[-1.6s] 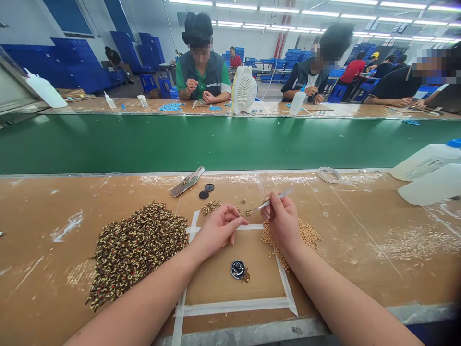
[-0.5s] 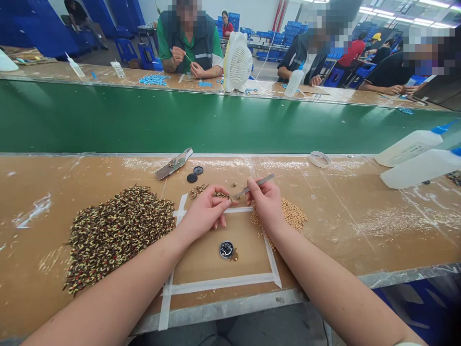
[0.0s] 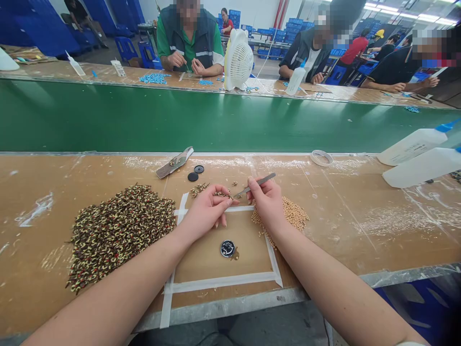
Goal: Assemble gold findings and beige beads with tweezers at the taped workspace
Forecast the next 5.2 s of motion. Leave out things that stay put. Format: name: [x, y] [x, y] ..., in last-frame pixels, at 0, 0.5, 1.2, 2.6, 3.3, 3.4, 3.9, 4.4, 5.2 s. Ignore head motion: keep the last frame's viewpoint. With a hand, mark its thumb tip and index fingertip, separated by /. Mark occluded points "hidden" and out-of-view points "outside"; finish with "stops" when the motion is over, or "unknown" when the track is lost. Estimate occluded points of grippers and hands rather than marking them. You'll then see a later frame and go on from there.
small gold finding: [233, 199] [232, 199] [232, 198] [235, 197] [216, 185] [215, 186] [226, 193] [229, 195] [228, 198]
left hand: [234, 199]/[227, 196] [233, 198]/[222, 196] [233, 198]/[220, 195] [235, 201]/[231, 197] [216, 189]/[217, 186] [214, 191]/[217, 188] [223, 197]/[226, 196] [225, 198]/[227, 201] [227, 199]/[226, 202]
right hand: [249, 178]/[249, 191] [248, 179]/[248, 194] [248, 178]/[247, 192] [253, 175]/[248, 186] [261, 168]/[257, 181] [260, 168]/[255, 181] [254, 176]/[245, 183] [248, 181]/[239, 187] [250, 183]/[243, 191]

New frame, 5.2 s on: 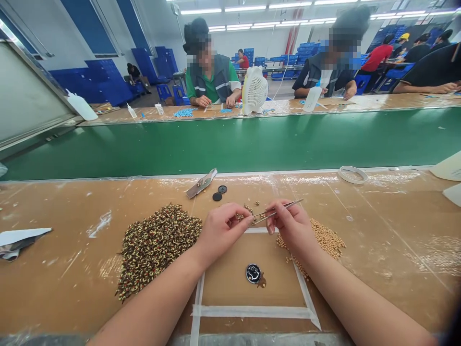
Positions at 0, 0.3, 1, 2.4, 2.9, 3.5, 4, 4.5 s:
metal tweezers: [277, 210] [299, 196] [300, 191] [281, 210] [280, 216] [284, 223] [280, 229] [281, 216]
small gold finding: hidden hidden [207, 227] [252, 218] stops
left hand: [252, 219]/[250, 222] [229, 205]/[226, 213] [202, 234]/[199, 236] [250, 220]/[251, 221] [253, 213]/[247, 225] [253, 215]/[250, 227] stops
right hand: [274, 204]/[267, 212] [300, 188]/[289, 196] [292, 184]/[296, 199] [275, 209]/[269, 215] [272, 214]/[267, 220] [271, 224]/[266, 222] [268, 229]/[263, 228] [273, 214]/[270, 224]

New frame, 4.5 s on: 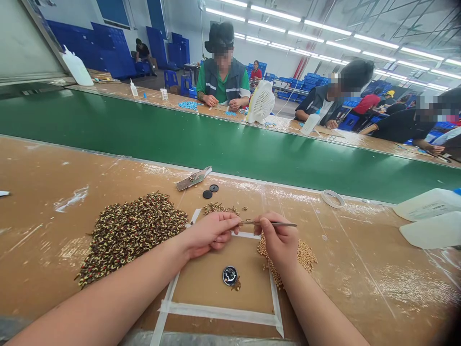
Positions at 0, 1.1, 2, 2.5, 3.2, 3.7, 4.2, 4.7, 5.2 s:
metal tweezers: [268, 223] [270, 220] [242, 252] [243, 251] [270, 216] [268, 214] stops
small gold finding: [241, 223] [242, 224] [241, 220] [240, 221] [244, 226] [243, 231] stops
left hand: [243, 220]/[236, 229] [245, 223]/[241, 232] [240, 222]/[243, 218] [242, 222]/[241, 219] [245, 229]/[244, 228] [243, 235]/[241, 226] [243, 236]/[237, 229] stops
right hand: [261, 220]/[256, 229] [264, 216]/[257, 227] [230, 258]/[242, 272] [232, 257]/[244, 269] [269, 206]/[263, 218] [259, 208]/[256, 220] stops

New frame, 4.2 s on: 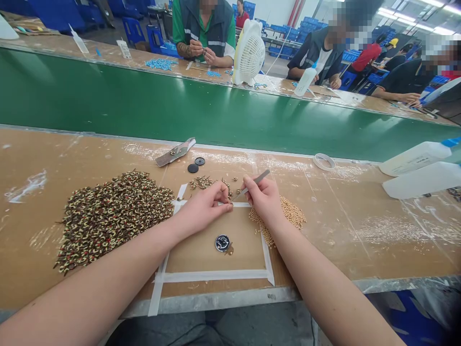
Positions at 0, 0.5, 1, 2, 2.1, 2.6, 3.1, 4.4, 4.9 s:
metal tweezers: [254, 183] [254, 183] [255, 183] [255, 184] [256, 184] [263, 181] [267, 177] [266, 177] [277, 170]
small gold finding: [232, 204] [232, 203] [233, 201] [233, 200] [233, 200] [225, 191] [220, 184] hidden hidden
left hand: [232, 207]/[226, 201] [232, 207]/[225, 202] [234, 205]/[223, 201] [231, 202]/[215, 199] [231, 203]/[214, 199] [225, 191]/[216, 187] [219, 188]/[219, 184] [203, 185]/[199, 183] [191, 179]/[189, 179]
right hand: [244, 176]/[242, 191] [243, 177]/[242, 191] [245, 176]/[244, 191] [248, 176]/[245, 192] [248, 176]/[244, 191] [258, 172]/[251, 183] [264, 167]/[255, 178] [261, 168]/[252, 179] [273, 161]/[264, 173]

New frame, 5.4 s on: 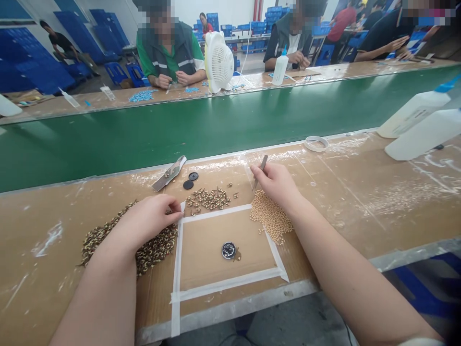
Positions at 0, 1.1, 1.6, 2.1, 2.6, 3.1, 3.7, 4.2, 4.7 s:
metal tweezers: [260, 173] [258, 175] [256, 177] [253, 182] [246, 192] [248, 185] stops
small gold finding: hidden [218, 198] [211, 192] [222, 202] [223, 201] [223, 200] [225, 205] stops
left hand: [183, 211]/[175, 213] [219, 199]/[218, 205] [211, 194]/[214, 187] [218, 204]/[229, 204] [222, 201]/[223, 212] [221, 202]/[227, 211] [224, 207]/[226, 217] [224, 206]/[225, 216] [228, 208]/[227, 219]
right hand: [251, 166]/[257, 180] [249, 171]/[253, 183] [248, 173]/[256, 185] [246, 178]/[242, 190] [236, 194]/[231, 200] [244, 179]/[236, 191] [244, 179]/[237, 194] stops

